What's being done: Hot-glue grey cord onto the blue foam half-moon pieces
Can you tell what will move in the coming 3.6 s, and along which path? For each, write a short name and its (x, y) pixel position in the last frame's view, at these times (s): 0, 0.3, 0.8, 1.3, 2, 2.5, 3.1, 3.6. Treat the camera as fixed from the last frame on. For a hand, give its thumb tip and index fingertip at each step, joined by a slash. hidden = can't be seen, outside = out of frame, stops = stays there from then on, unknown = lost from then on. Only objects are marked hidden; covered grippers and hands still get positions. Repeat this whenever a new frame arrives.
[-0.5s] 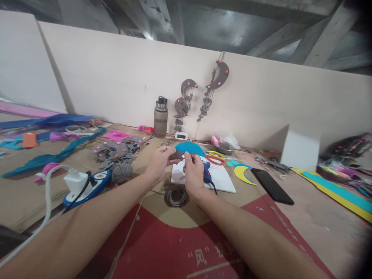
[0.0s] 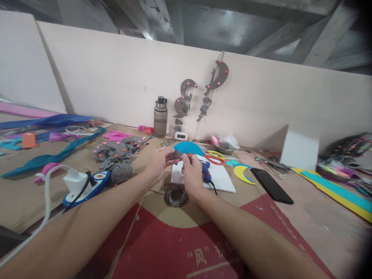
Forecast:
blue foam half-moon partly wrapped in grey cord: (187, 148) (187, 148) (188, 149) (183, 151) (170, 141) (173, 141) (175, 140) (178, 140)
left hand: (176, 150)/(175, 152) (175, 150)/(176, 151) (183, 156)/(175, 152) (182, 157)/(175, 153) (178, 152)/(175, 151) stops

